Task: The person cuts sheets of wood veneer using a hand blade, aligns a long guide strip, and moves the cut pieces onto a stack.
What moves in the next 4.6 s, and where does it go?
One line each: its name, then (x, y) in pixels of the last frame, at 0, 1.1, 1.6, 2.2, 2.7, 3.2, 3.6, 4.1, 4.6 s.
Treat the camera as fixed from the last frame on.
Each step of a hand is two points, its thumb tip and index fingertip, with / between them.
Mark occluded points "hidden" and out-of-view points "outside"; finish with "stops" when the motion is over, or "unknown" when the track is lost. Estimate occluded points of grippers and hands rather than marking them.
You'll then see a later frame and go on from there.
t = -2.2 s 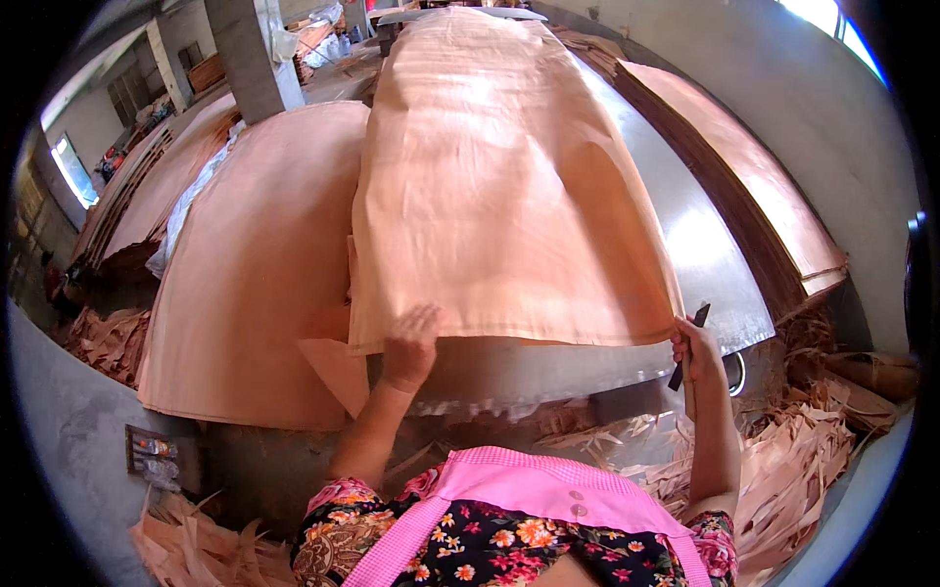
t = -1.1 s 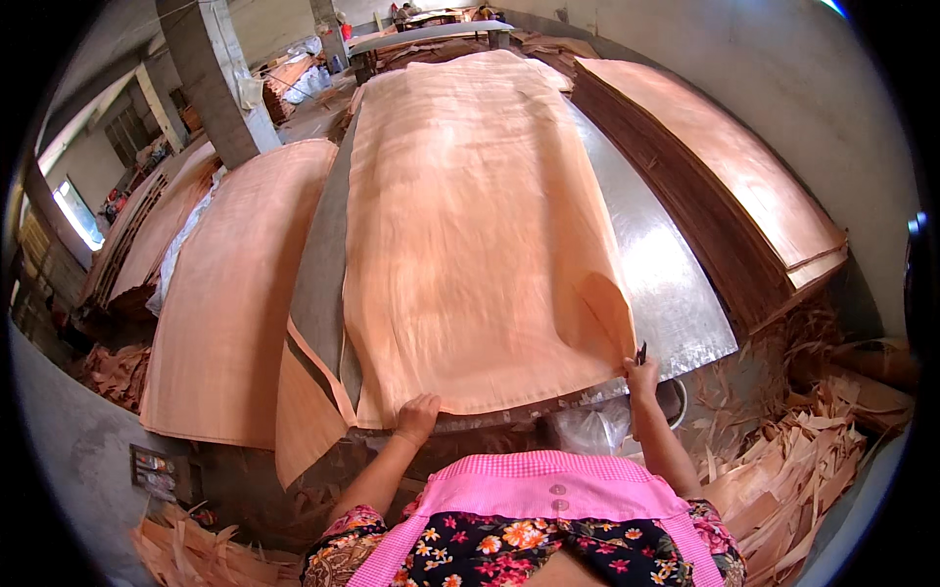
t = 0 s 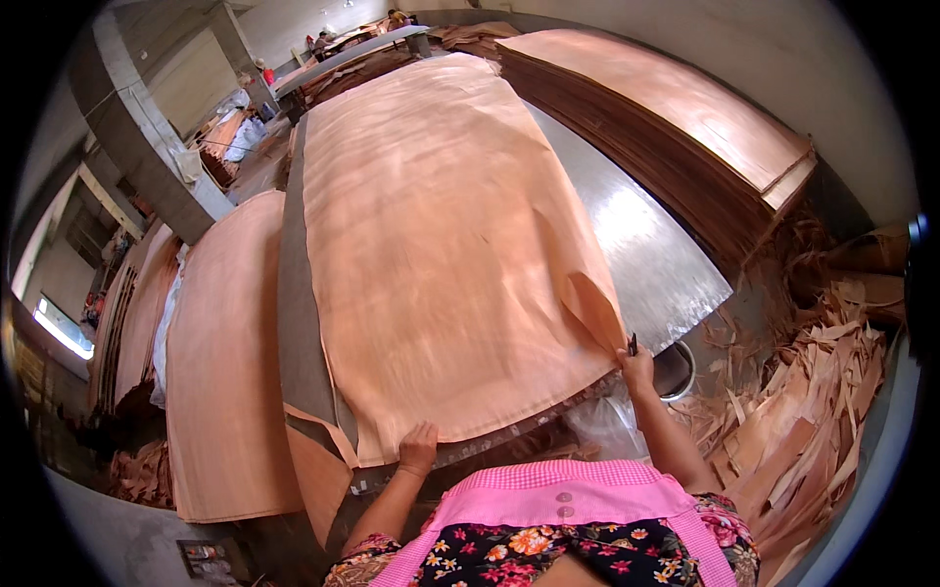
large wood veneer sheet: (441, 235) (450, 247) (472, 235) (508, 237) (508, 237) (493, 225) (481, 225) (477, 233) (487, 226)
long bamboo stick: hidden hidden (667, 171) (569, 201) (546, 216) stops
black hand blade: (633, 349) (667, 348) (655, 330) (640, 310) (681, 292) (712, 277) (713, 280) (718, 286) (670, 401)
right hand: (619, 351)/(624, 339) (649, 352)/(655, 346) (739, 320)/(747, 308) (636, 314)/(638, 305) (695, 288)/(704, 280) (702, 282)/(707, 286) (701, 285)/(704, 285) (706, 280)/(710, 285) (660, 410)/(656, 399)

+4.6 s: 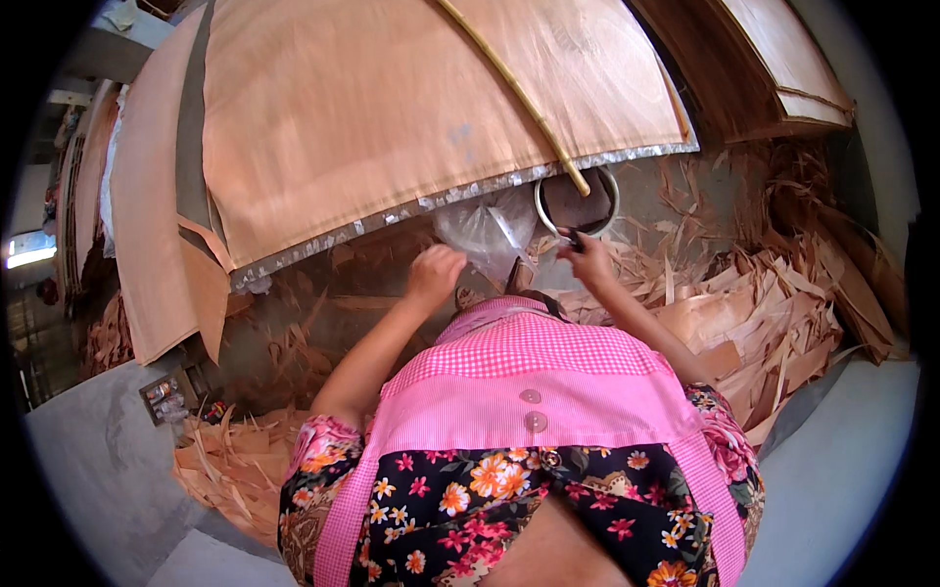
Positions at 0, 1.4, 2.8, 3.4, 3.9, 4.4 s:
black hand blade: (576, 242) (595, 226) (731, 145) (701, 26) outside outside
white paper tape strip: hidden (575, 200) (762, 148) (689, 25) outside outside
left hand: (462, 262)/(462, 255) (556, 202)/(557, 210) (713, 136)/(709, 116) (685, 25)/(679, 30) outside outside
right hand: (559, 247)/(560, 233) (586, 209)/(584, 202) (731, 150)/(722, 143) (705, 28)/(695, 25) outside outside

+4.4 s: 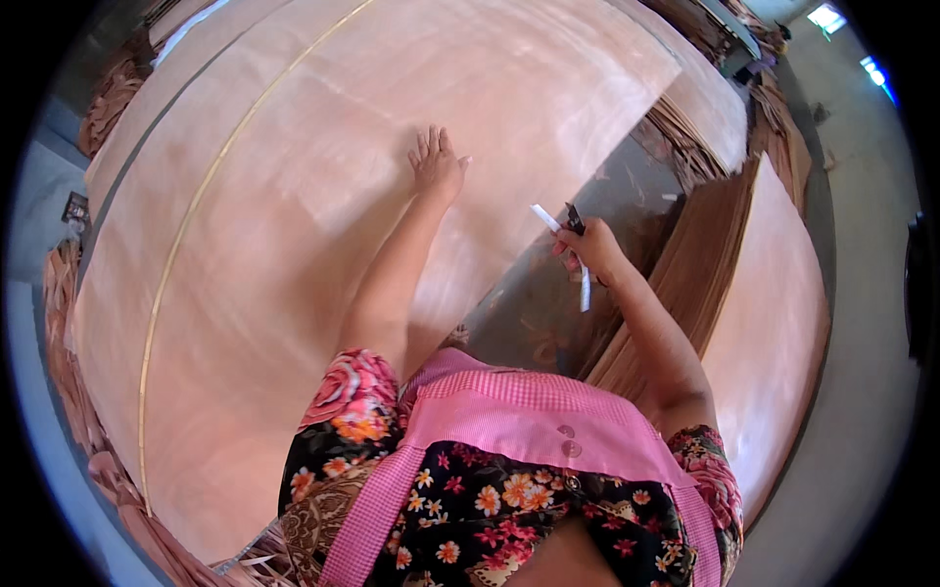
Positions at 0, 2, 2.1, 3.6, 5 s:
black hand blade: (577, 227) (625, 56) (624, 56) (372, 457) (195, 517)
white paper tape strip: (573, 252) (646, 85) (649, 88) (397, 455) (212, 530)
left hand: (465, 164)/(444, 136) (619, 57)/(614, 46) (619, 58)/(615, 46) (495, 507)/(488, 501) outside
right hand: (557, 232)/(556, 239) (620, 52)/(620, 58) (621, 53)/(621, 57) (368, 473)/(370, 470) (186, 510)/(188, 513)

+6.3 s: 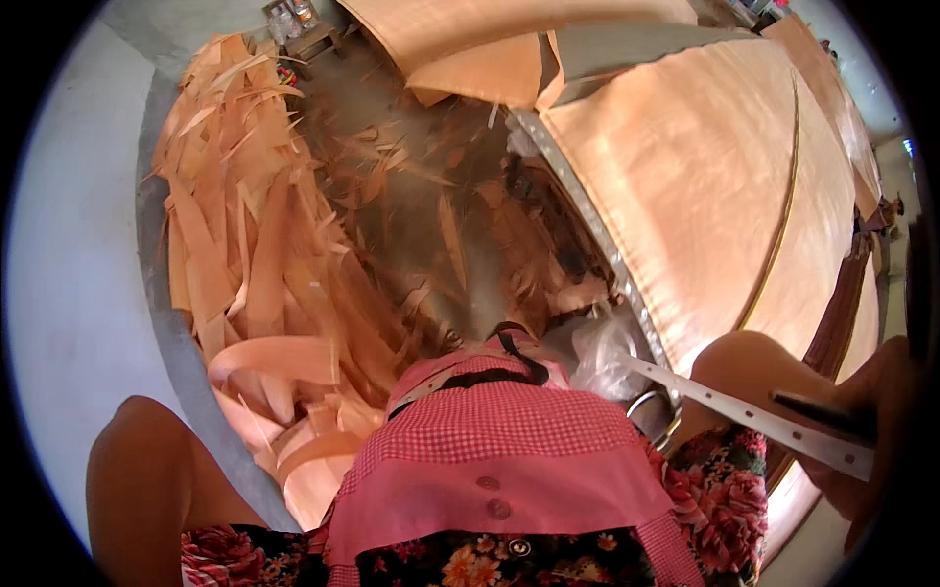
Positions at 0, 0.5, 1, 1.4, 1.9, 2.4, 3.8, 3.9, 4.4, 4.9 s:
narrow torn veneer strip: (485, 70) (485, 70) (485, 70) (558, 37) (576, 28) (597, 1) (701, 31) (699, 41) (682, 46) (695, 44)
black hand blade: hidden hidden outside (532, 51) (536, 54) (541, 58) (579, 20) (580, 18) (572, 17) (589, 11)
white paper tape strip: hidden hidden outside (520, 51) hidden hidden (564, 8) (564, 4) (569, 16) (586, 12)

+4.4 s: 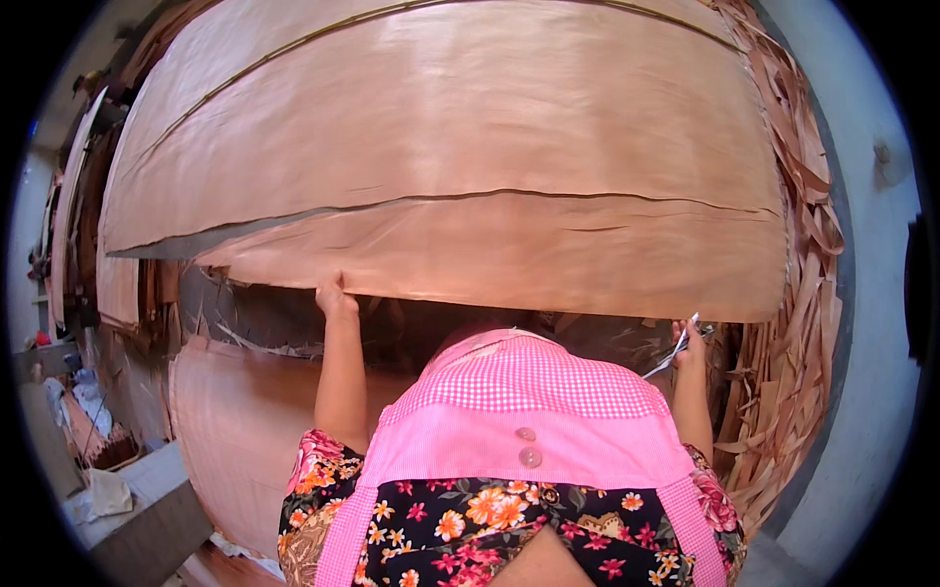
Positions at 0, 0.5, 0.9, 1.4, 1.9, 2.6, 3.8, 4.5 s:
narrow torn veneer strip: (492, 257) (460, 246) (493, 244) (474, 238) (459, 237) (384, 234) (356, 231) (362, 232)
black hand blade: (699, 333) (706, 324) (659, 292) (493, 209) (530, 210) (385, 230) (301, 223) (304, 224)
white paper tape strip: (676, 349) (689, 333) (648, 315) (503, 252) (532, 235) (376, 251) (292, 234) (296, 238)
left hand: (340, 269)/(331, 267) (355, 250)/(337, 259) (356, 248)/(311, 252) (451, 205)/(449, 176) (424, 212)/(423, 188) (271, 226)/(268, 225) (273, 206)/(268, 204) (278, 229)/(272, 208)
right hand: (691, 319)/(689, 319) (693, 312)/(691, 312) (641, 289)/(638, 286) (472, 193)/(471, 203) (504, 207)/(504, 213) (363, 221)/(366, 224) (282, 215)/(285, 220) (285, 214)/(289, 220)

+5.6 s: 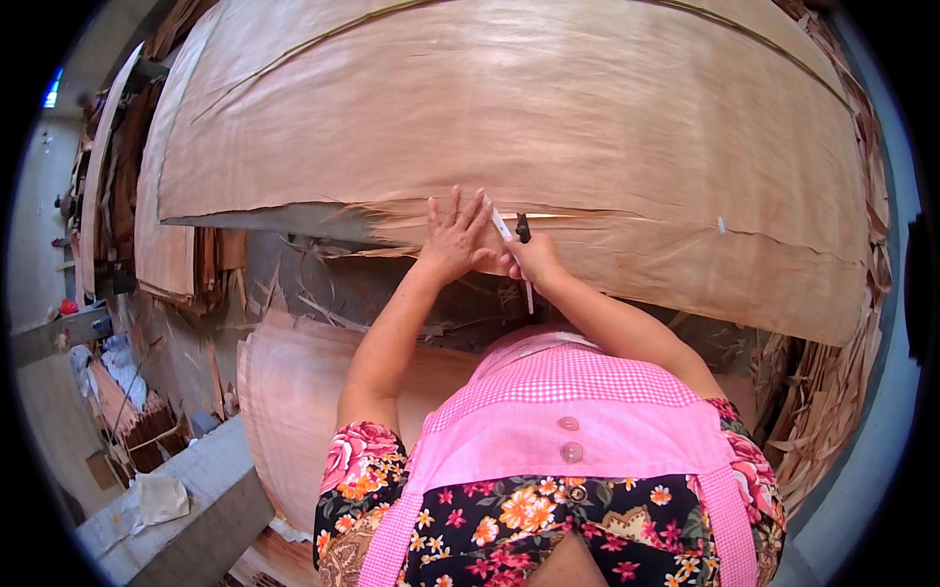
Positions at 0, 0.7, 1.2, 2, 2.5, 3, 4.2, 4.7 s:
narrow torn veneer strip: (609, 264) (592, 248) (598, 248) (606, 254) stops
black hand blade: (524, 239) (624, 258) (613, 245) (597, 241) (604, 244) (541, 247) (716, 294) (727, 305)
white paper tape strip: (513, 252) (609, 284) (598, 248) (581, 249) (589, 275) (543, 269) (706, 297) (717, 310)
left hand: (489, 256)/(493, 208) (566, 211)/(573, 191) (562, 211)/(569, 190) (563, 209)/(565, 193) (569, 238)/(579, 212) (437, 234)/(414, 205) (617, 187)/(606, 149) (711, 254)/(721, 221)
right hand: (508, 239)/(506, 247) (605, 252)/(600, 254) (600, 221)/(592, 222) (582, 222)/(576, 229) (591, 237)/(587, 241) (523, 253)/(526, 259) (703, 272)/(697, 271) (722, 287)/(715, 287)

